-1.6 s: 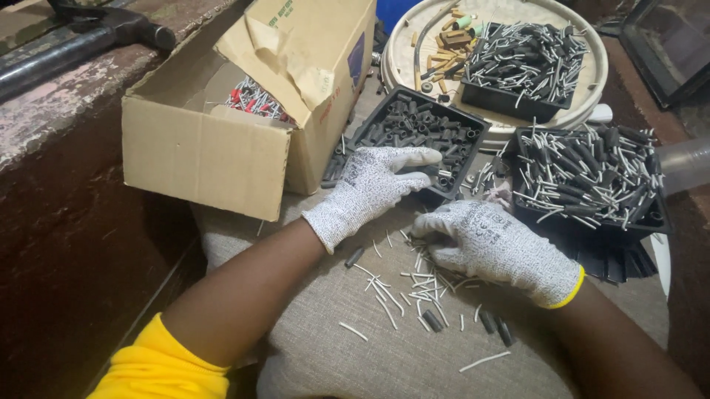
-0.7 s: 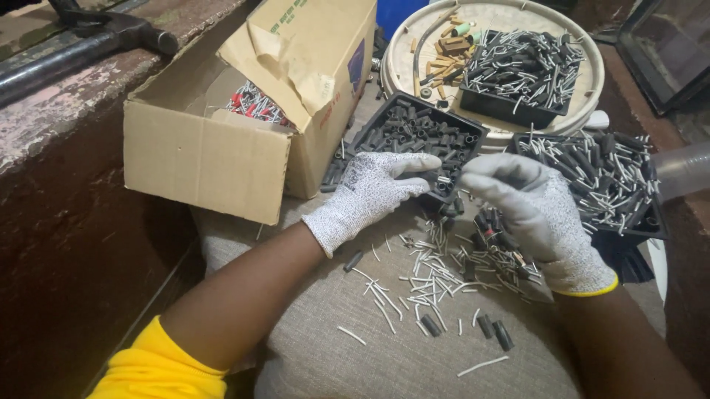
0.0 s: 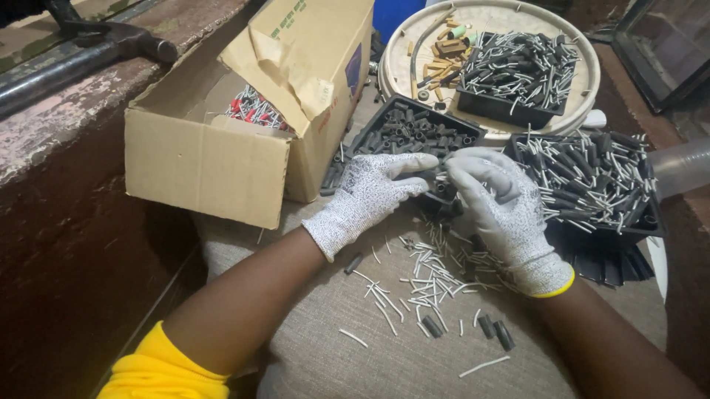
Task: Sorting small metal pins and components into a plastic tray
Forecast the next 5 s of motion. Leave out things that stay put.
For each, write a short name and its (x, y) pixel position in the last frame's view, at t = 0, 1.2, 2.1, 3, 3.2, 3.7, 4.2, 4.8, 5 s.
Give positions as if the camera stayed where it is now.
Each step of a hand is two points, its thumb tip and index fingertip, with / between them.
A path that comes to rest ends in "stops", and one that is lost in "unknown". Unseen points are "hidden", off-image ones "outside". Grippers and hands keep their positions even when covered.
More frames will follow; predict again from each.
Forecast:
small metal pin: hidden hidden hidden hidden hidden hidden (403, 273) (406, 240) (444, 192)
right hand: (450, 177)/(448, 162) (428, 254)/(412, 241) (418, 257)/(396, 240) (443, 260)/(432, 252) (429, 255)/(423, 249) (416, 269)/(390, 267) (418, 279)/(407, 275) (427, 243)/(407, 232) (446, 201)/(445, 183)

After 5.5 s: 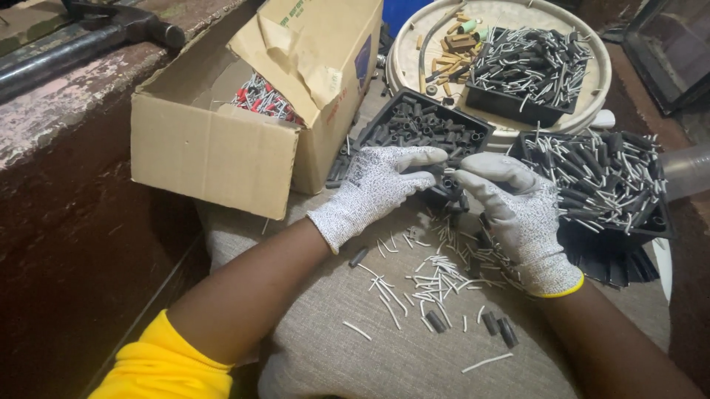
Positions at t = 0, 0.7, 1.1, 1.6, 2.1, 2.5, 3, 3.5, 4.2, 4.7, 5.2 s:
short black tube sleeve: (436, 170) (436, 178) (437, 184) (438, 188) (441, 184) (446, 179) (445, 177) (656, 169) (634, 209) (646, 205) hidden
small metal pin: (450, 172) (446, 181) (444, 189) (443, 188) hidden hidden hidden hidden hidden hidden hidden
left hand: (433, 178)/(444, 153) (429, 182)/(441, 161) (432, 187)/(447, 169) (434, 191)/(445, 173) (442, 191)/(447, 174) (446, 190)/(454, 167) (448, 191)/(458, 157) (447, 179)/(447, 134) (436, 158)/(435, 130) (435, 156)/(432, 130) (426, 142)/(424, 118)
right hand: (452, 175)/(465, 163) (457, 192)/(457, 173) (463, 207)/(449, 184) (462, 205)/(450, 188) (442, 188)/(454, 177) (449, 185)/(459, 167) (461, 190)/(463, 168) (648, 167)/(665, 159) (628, 219)/(646, 200) (698, 216)/(701, 201) (627, 149)/(648, 123)

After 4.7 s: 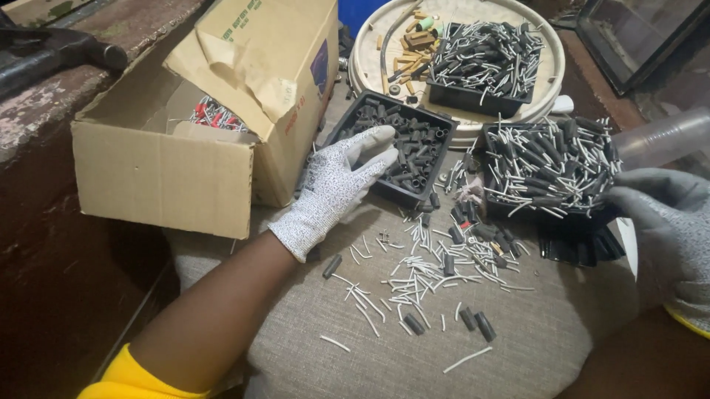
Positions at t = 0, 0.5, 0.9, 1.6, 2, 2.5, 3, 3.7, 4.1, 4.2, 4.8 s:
short black tube sleeve: hidden hidden hidden (406, 159) (397, 161) (373, 139) (382, 147) (391, 154) (390, 158) (391, 158) (398, 157)
small metal pin: hidden hidden hidden hidden hidden hidden hidden hidden (397, 234) (403, 232) (417, 147)
left hand: (397, 158)/(393, 132) (388, 144)/(385, 120) (380, 138)/(378, 113) (388, 143)/(381, 121) (415, 175)/(402, 135) (379, 140)/(379, 114) (396, 152)/(390, 126) (400, 156)/(396, 130) (401, 162)/(397, 135) (402, 162)/(397, 133) (406, 162)/(404, 130)
right hand: (653, 193)/(654, 178) (576, 136)/(593, 109) (422, 150)/(404, 138) (415, 167)/(402, 154) (397, 176)/(394, 153) (415, 218)/(416, 214) (417, 251)/(416, 240) (420, 244)/(413, 244) (418, 244)/(406, 244) (414, 236)/(406, 237) (424, 152)/(420, 137)

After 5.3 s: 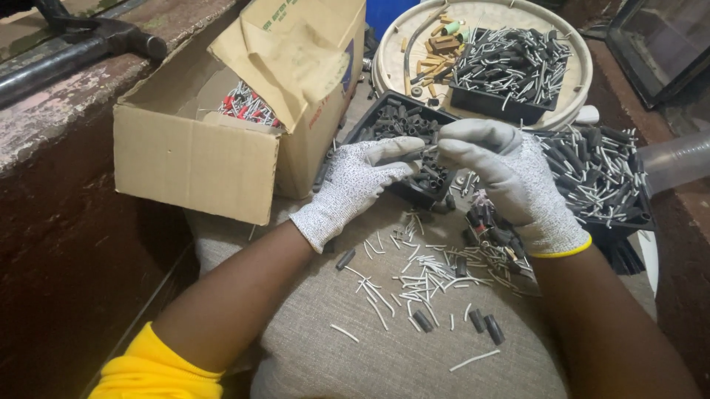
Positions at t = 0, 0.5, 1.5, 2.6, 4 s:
right hand: (443, 147)/(439, 133) (437, 160)/(433, 142) (429, 174)/(420, 154) (432, 244)/(399, 228) (426, 230)/(423, 230)

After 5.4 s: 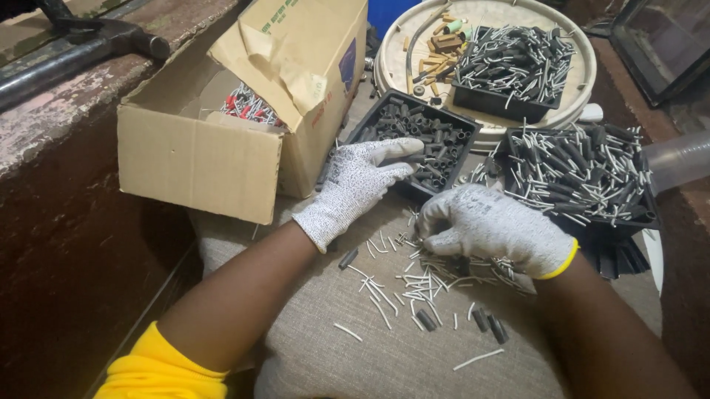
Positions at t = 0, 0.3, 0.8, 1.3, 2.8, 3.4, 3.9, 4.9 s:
short black tube sleeve: (412, 158) (412, 159) (413, 159) (414, 158) (420, 156) (427, 157) (428, 151) (432, 144)
small metal pin: (419, 236) (419, 214) (433, 149) (431, 153) hidden hidden hidden hidden
left hand: (416, 157)/(417, 133) (416, 157)/(416, 133) (416, 156)/(416, 133) (414, 156)/(416, 132) (417, 159)/(428, 136) (420, 158)/(431, 136) (420, 155)/(434, 126) (414, 140)/(420, 117)
right hand: (428, 247)/(427, 240) (431, 222)/(412, 203) (446, 153)/(448, 138) (439, 156)/(443, 144) (430, 163)/(429, 148) (436, 160)/(432, 145) (434, 160)/(433, 143) (449, 152)/(447, 136)

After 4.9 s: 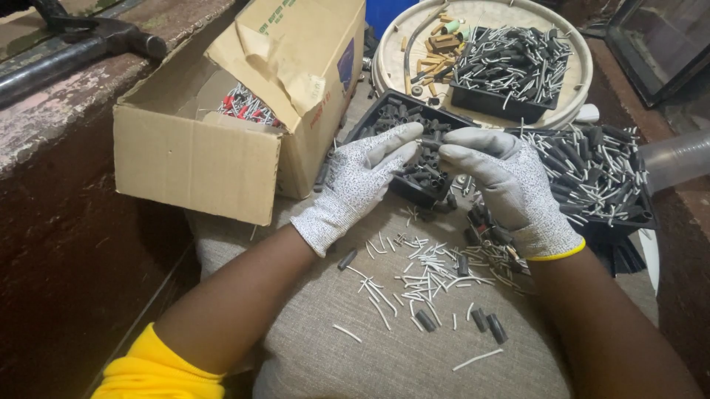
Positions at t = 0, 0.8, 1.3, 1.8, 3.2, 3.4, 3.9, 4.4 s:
short black tube sleeve: (430, 144) (594, 94) (664, 188) (621, 198) hidden hidden hidden hidden
left hand: (412, 140)/(418, 117) (406, 137)/(404, 109) (398, 135)/(398, 111) (396, 131)/(398, 110) (380, 113)/(372, 92) (383, 113)/(375, 93) (385, 116)/(377, 95) (383, 118)/(377, 99)
right hand: (447, 152)/(446, 137) (605, 103)/(617, 93) (669, 190)/(683, 180) (621, 190)/(633, 185) (406, 169)/(400, 159) (412, 162)/(399, 156) (401, 171)/(379, 161) (401, 172)/(387, 163)

